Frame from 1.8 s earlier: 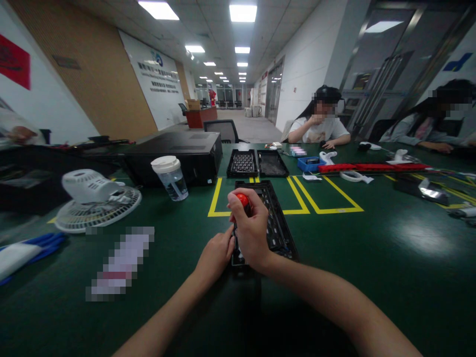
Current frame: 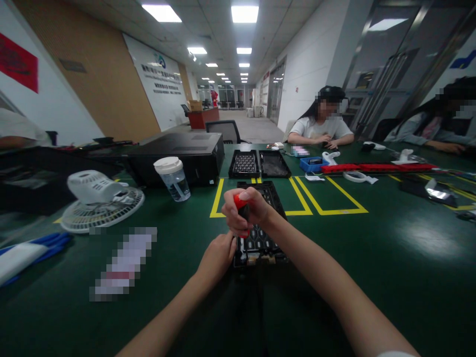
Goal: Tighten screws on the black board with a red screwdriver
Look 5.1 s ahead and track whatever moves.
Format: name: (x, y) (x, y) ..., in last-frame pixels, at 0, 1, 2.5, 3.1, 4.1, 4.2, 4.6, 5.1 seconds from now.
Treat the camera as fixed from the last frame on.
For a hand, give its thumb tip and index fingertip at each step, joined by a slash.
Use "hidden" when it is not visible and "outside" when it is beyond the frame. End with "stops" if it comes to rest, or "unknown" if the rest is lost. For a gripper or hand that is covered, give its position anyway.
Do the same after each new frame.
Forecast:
left hand: (234, 240)/(236, 240) (235, 239)/(238, 237) (235, 239)/(237, 227) stops
right hand: (243, 196)/(239, 207) (239, 196)/(234, 209) (254, 191)/(249, 199) (249, 193)/(243, 200) (251, 193)/(247, 198) (251, 193)/(247, 198) (252, 190)/(249, 198) (255, 192)/(244, 199)

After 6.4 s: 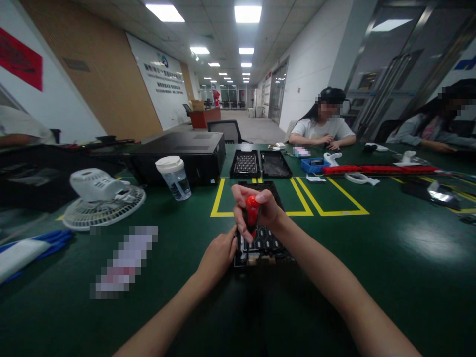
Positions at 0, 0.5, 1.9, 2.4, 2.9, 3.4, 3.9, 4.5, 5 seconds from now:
right hand: (259, 199)/(247, 202) (254, 197)/(247, 209) (245, 193)/(239, 201) (240, 200)/(234, 206) (245, 193)/(240, 200) (246, 191)/(242, 197) (249, 190)/(246, 196) (252, 189)/(249, 194) (244, 197)/(246, 198)

